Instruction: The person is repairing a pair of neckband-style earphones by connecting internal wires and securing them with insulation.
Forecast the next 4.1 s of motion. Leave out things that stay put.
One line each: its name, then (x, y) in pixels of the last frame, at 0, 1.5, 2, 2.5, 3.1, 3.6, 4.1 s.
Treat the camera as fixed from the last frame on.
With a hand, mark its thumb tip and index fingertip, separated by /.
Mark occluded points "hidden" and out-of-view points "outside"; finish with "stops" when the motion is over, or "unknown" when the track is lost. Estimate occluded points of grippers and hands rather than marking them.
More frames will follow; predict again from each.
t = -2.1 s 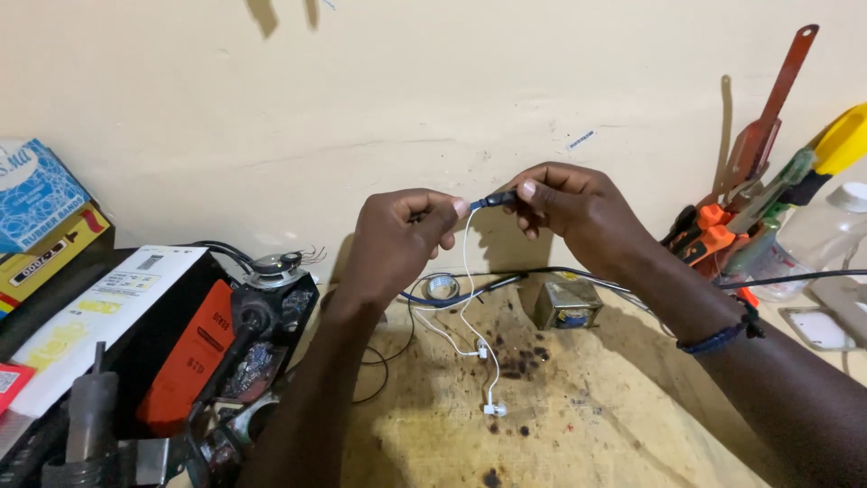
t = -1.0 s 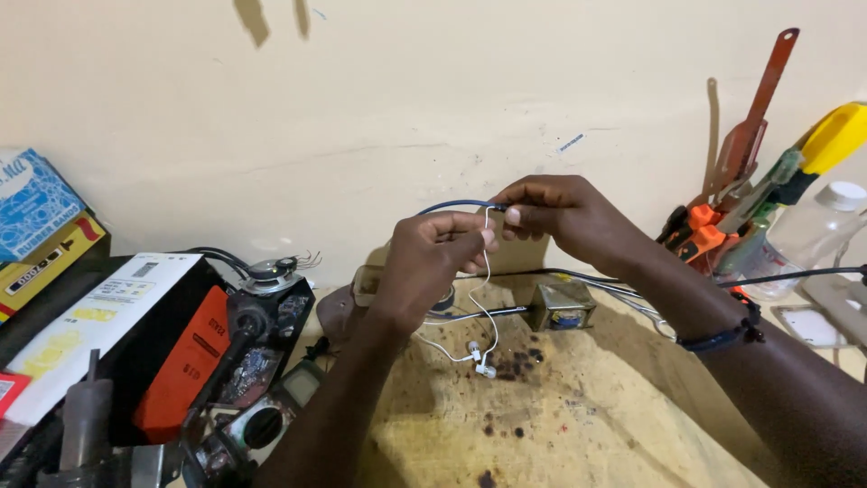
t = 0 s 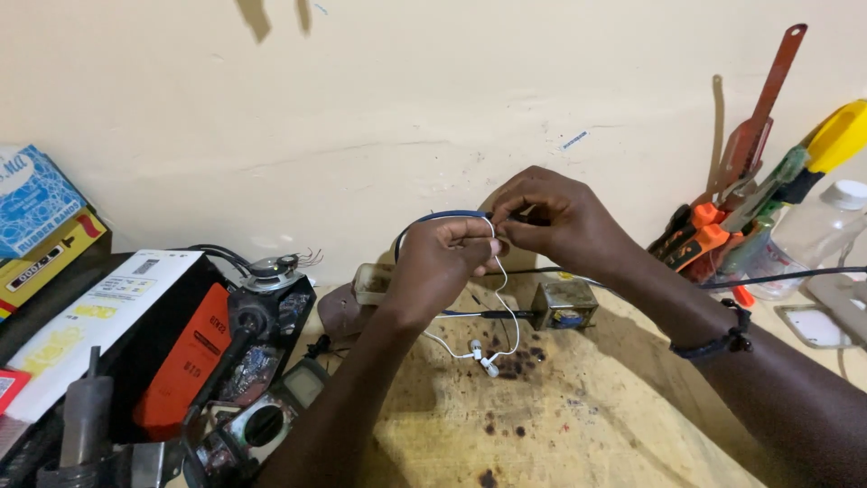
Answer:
blue neckband earphones with white earbuds: (469, 216) (458, 185) (471, 180) (473, 180) (478, 179) (490, 205) (521, 208)
left hand: (491, 246)/(498, 228) (395, 190)/(406, 169) (423, 169)/(429, 139) (440, 186)/(437, 182) (480, 238)/(491, 221) (484, 237)/(499, 236) (503, 269)/(526, 241)
right hand: (498, 229)/(491, 216) (558, 172)/(547, 171) (556, 213)/(521, 171) (554, 201)/(533, 181) (540, 205)/(522, 191) (524, 259)/(509, 239) (527, 260)/(517, 239)

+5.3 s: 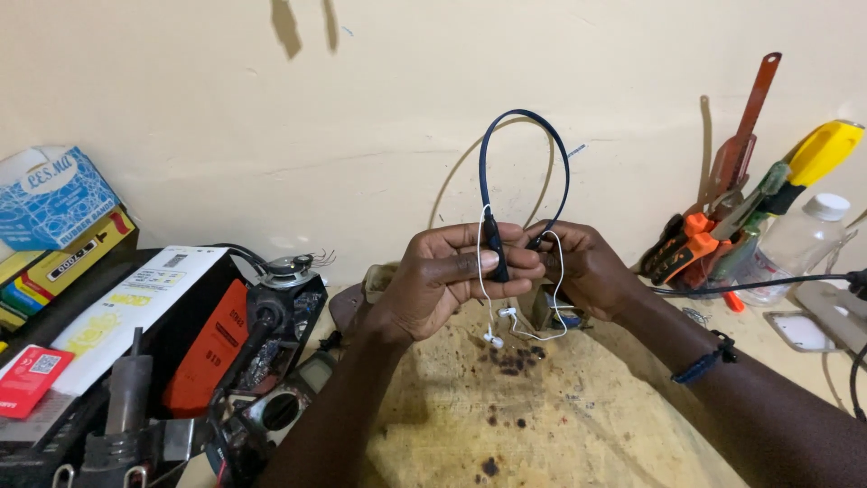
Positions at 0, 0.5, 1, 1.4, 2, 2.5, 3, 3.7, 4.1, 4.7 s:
left hand: (495, 259)/(521, 231) (498, 255)/(515, 232) (491, 253)/(506, 233) (480, 249)/(497, 228) (503, 257)/(514, 234) (522, 257)/(527, 222) (506, 251)/(514, 227) (504, 250)/(516, 229) (492, 251)/(501, 232) (485, 253)/(494, 234)
right hand: (530, 260)/(516, 245) (523, 259)/(512, 246) (525, 262)/(515, 249) (546, 251)/(530, 238) (541, 250)/(524, 235) (530, 255)/(513, 232) (536, 253)/(517, 236) (538, 265)/(521, 247) (534, 262)/(520, 248) (524, 244)/(512, 232)

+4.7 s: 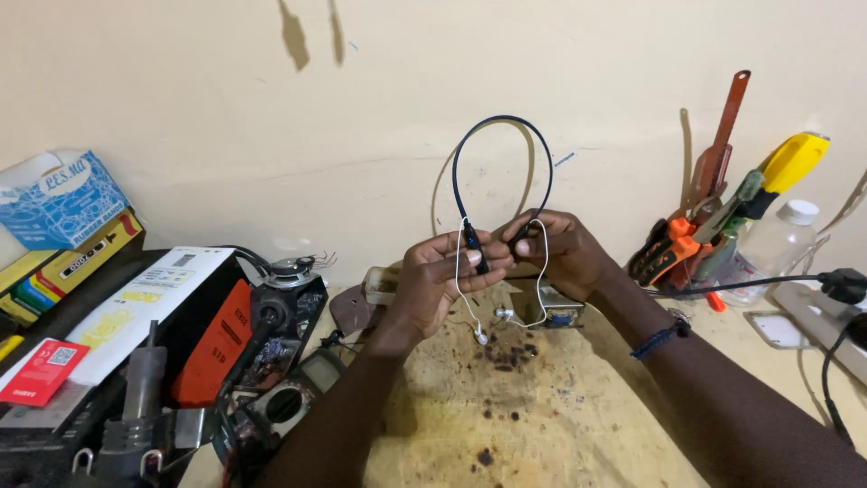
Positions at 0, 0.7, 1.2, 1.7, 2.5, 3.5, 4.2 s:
blue neckband earphones with white earbuds: (501, 210) (501, 215) (497, 215) (500, 215) (504, 217) (468, 249) (457, 252)
left hand: (481, 255)/(490, 237) (482, 261)/(491, 241) (479, 258)/(486, 239) (479, 258)/(483, 235) (486, 274)/(491, 243) (431, 209)/(448, 207) (398, 201)/(427, 203)

